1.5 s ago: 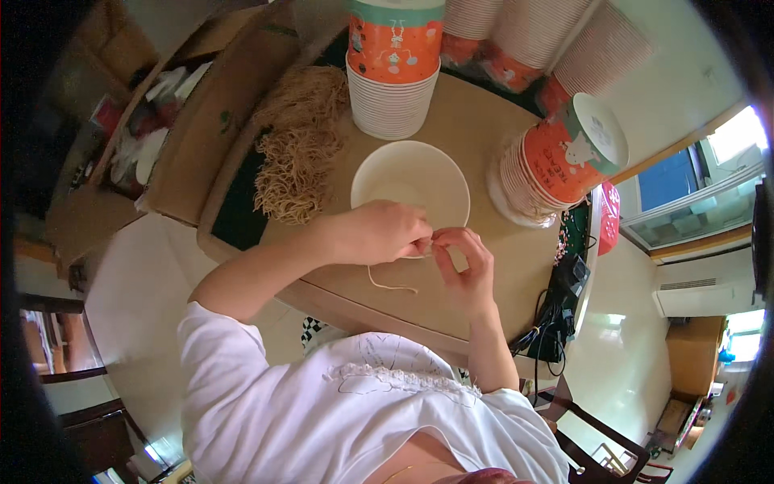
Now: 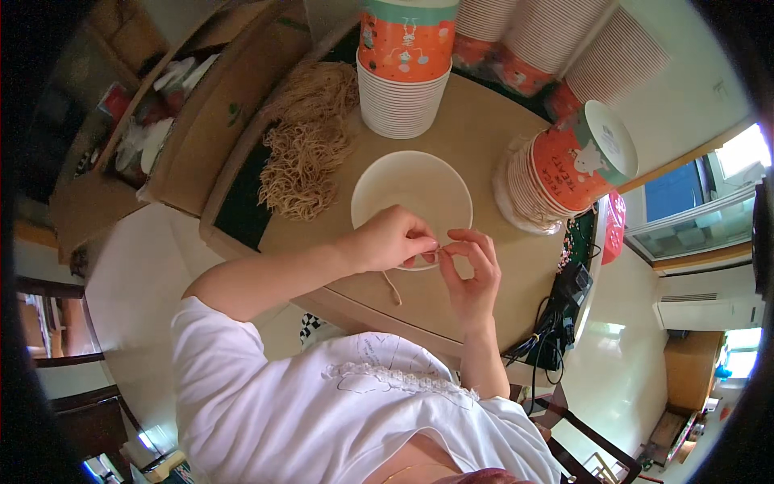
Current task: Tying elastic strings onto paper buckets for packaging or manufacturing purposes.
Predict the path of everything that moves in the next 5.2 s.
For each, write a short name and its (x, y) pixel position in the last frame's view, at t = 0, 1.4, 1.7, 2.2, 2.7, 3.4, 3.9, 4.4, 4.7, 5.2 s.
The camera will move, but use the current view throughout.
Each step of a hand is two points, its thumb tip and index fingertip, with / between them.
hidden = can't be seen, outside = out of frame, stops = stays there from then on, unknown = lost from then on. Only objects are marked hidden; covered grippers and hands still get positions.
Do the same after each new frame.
orange paper bucket: (411, 203) (412, 203) (414, 204) (413, 203) (416, 204) (411, 198) (410, 188) (445, 219) (464, 232) (471, 226)
beige elastic string: (391, 283) (392, 287) (391, 286) (392, 287) (388, 282) (386, 282) (431, 238) (410, 190) (436, 247) (438, 247)
left hand: (433, 244)/(431, 250) (427, 249)/(428, 241) (425, 245)/(425, 238) (424, 251)/(427, 242) (422, 245)/(419, 242) (422, 241)/(420, 233) (423, 227)/(425, 223) (399, 159)/(398, 157) (447, 218)/(446, 213) (462, 261)/(460, 240)
right hand: (442, 258)/(448, 252) (437, 256)/(444, 251) (438, 255)/(445, 251) (437, 256)/(442, 251) (438, 253)/(442, 251) (436, 252)/(441, 245) (435, 254)/(440, 250) (426, 267)/(436, 265) (412, 282)/(411, 268) (479, 252)/(462, 239)

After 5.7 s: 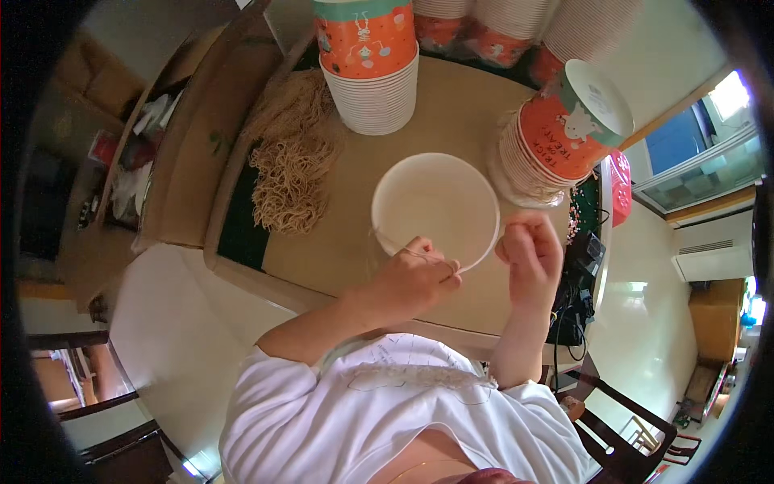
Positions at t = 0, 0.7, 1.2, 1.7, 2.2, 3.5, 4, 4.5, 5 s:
orange paper bucket: (435, 212) (432, 211) (420, 187) (423, 200) (426, 198) (436, 203) (438, 204) (439, 205) (451, 212)
beige elastic string: (417, 255) (492, 247) (457, 263) (414, 242) (423, 252) (436, 251) (436, 247) (438, 256) (453, 265)
left hand: (445, 294)/(456, 282) (398, 279)/(399, 277) (442, 257)/(455, 230) (404, 240)/(415, 212) (424, 251)/(428, 233) (443, 252)/(444, 236) (442, 254)/(445, 237) (452, 260)/(456, 235) (454, 271)/(455, 261)
right hand: (509, 224)/(502, 221) (569, 214)/(557, 209) (513, 258)/(496, 256) (446, 239)/(441, 230) (454, 243)/(456, 231) (466, 243)/(467, 239) (467, 248)/(464, 247) (462, 258)/(458, 258) (468, 270)/(472, 263)

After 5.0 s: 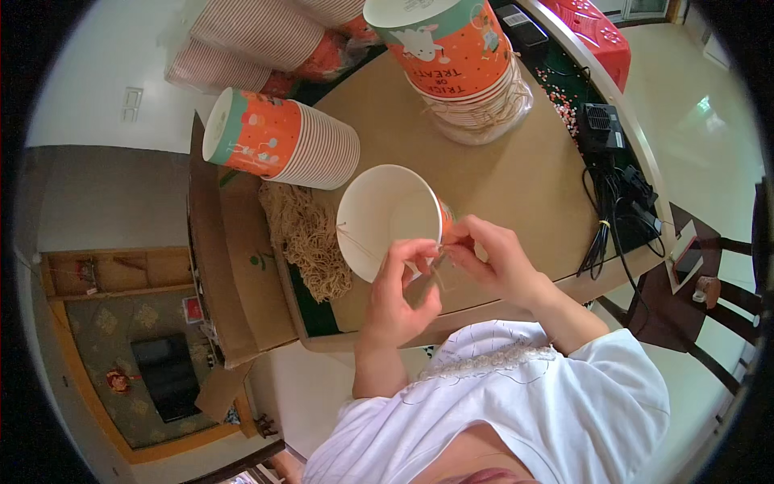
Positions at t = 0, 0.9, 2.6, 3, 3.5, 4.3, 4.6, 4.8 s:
orange paper bucket: (393, 220) (392, 221) (383, 225) (384, 224) (380, 237) (394, 237) stops
beige elastic string: (426, 261) (374, 256) (419, 240) (363, 258) (359, 268) (349, 243) (375, 264) (374, 266)
left hand: (431, 265)/(426, 256) (428, 259)/(425, 263) (414, 257)/(410, 240) (422, 257)/(419, 229) (420, 240)/(419, 239) (411, 244)/(408, 230) (447, 253)/(428, 220) (441, 249)/(425, 226)
right hand: (449, 254)/(447, 245) (442, 260)/(440, 258) (434, 244)/(440, 237) (437, 239)/(443, 232) (441, 228)/(439, 216) (443, 229)/(434, 227) stops

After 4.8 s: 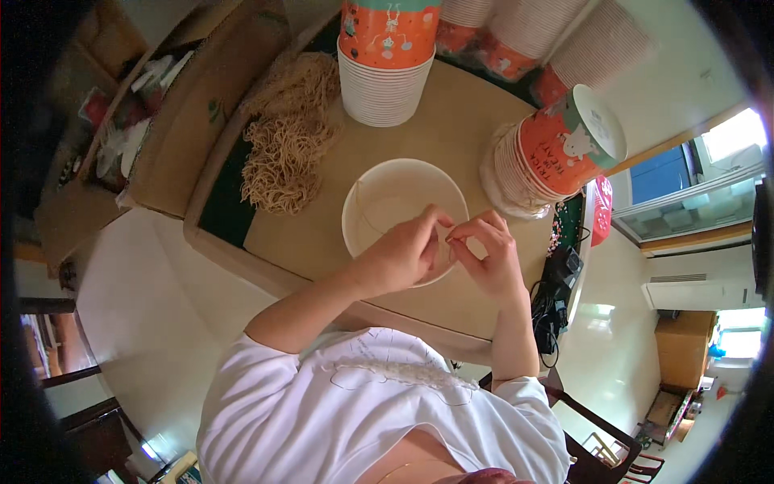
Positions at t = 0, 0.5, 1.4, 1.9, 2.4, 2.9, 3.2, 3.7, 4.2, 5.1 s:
orange paper bucket: (405, 214) (408, 205) (388, 197) stops
beige elastic string: (365, 220) (368, 207) (353, 197) (415, 235) (420, 238) (421, 232) (413, 230) stops
left hand: (444, 256)/(447, 230) (436, 261)/(447, 254) (432, 232)/(430, 243) (417, 239)/(418, 236) (416, 233)/(418, 231) (415, 233)/(416, 231) (406, 231)/(408, 225) (409, 241)/(408, 235) (404, 228)/(401, 228) (405, 236)/(402, 231)
right hand: (456, 246)/(455, 239) (457, 238)/(455, 235) (438, 244)/(442, 242) (438, 245)/(441, 234) (427, 242)/(432, 235) (429, 240)/(434, 235) (418, 245)/(425, 236) (420, 242)/(423, 240) (420, 238)/(425, 239) (412, 243)/(420, 241)

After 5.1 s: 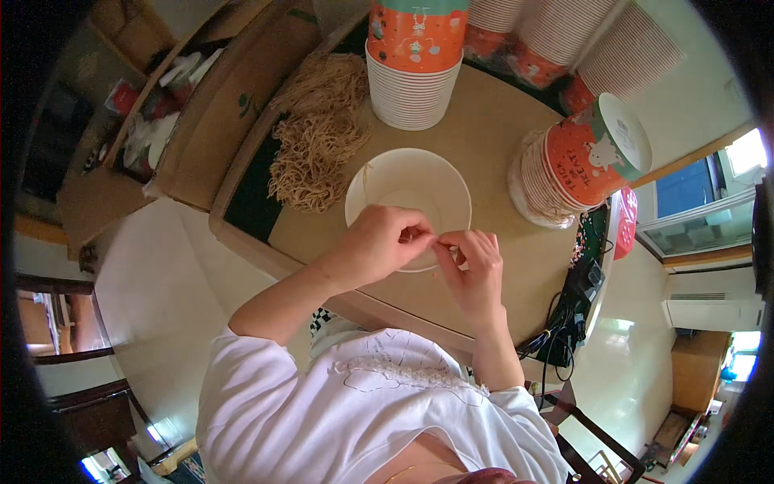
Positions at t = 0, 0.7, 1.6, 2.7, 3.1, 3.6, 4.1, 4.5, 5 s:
orange paper bucket: (409, 200) (415, 212) (413, 233) (434, 246) (430, 261) (430, 279) (430, 282) (437, 277) (665, 80)
beige elastic string: (435, 240) (434, 224) (444, 228) (436, 222) (434, 218) (438, 225) (489, 264) (444, 225) hidden
left hand: (429, 240)/(426, 235) (410, 205)/(406, 197) (419, 216)/(419, 216) (386, 207)/(385, 195) (395, 187)/(392, 201) (399, 207)/(410, 216) (398, 224)/(407, 221) (399, 231)/(412, 221) (627, 93)/(658, 63)
right hand: (435, 247)/(444, 246) (445, 248)/(448, 247) (458, 241)/(461, 234) (494, 248)/(499, 246) (486, 233)/(490, 232) (480, 231)/(476, 235) (471, 244)/(461, 248) (490, 252)/(487, 233) (678, 108)/(685, 82)

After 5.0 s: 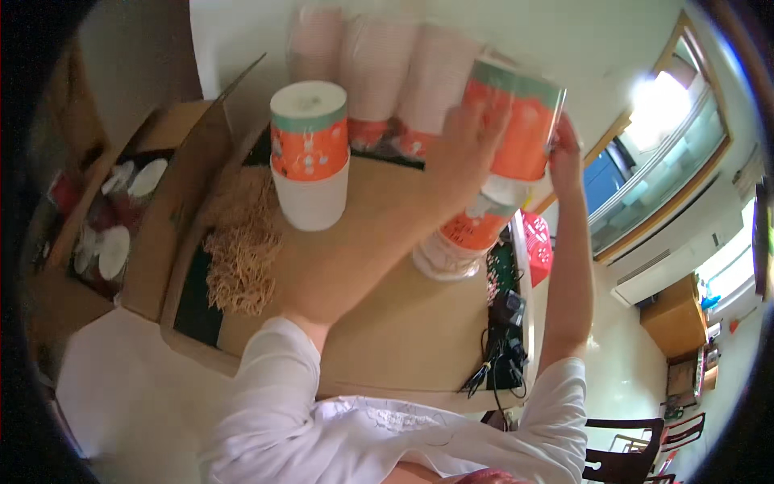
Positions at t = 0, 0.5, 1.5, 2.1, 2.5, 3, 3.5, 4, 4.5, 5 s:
orange paper bucket: (513, 121) (482, 198) (482, 198) (482, 198) (482, 198) (482, 198) (482, 198) (482, 198) (482, 198) hidden
orange paper bucket: (308, 132) (308, 132) (308, 132) (308, 132) (308, 132) (315, 103) (328, 203) (316, 338) (306, 287) (355, 269)
nested orange paper buckets: hidden hidden hidden hidden hidden (324, 166) (340, 73) (344, 293) (354, 245) (401, 208)
left hand: (482, 148)/(503, 111) (369, 301)/(377, 291) (296, 339)/(299, 332) (301, 340)/(303, 333) (289, 237)/(278, 215) (276, 113)/(289, 115) (224, 175)/(273, 158) (312, 358)/(275, 275) (342, 353)/(266, 278) (351, 320)/(337, 280)
right hand: (543, 132)/(545, 106) (549, 198)/(547, 184) (460, 319)/(467, 314) (334, 135)/(326, 109) (360, 121)/(363, 115) (364, 108)/(354, 110) (447, 146)/(431, 114) (378, 349)/(373, 338) (383, 319)/(380, 308) (470, 265)/(476, 250)

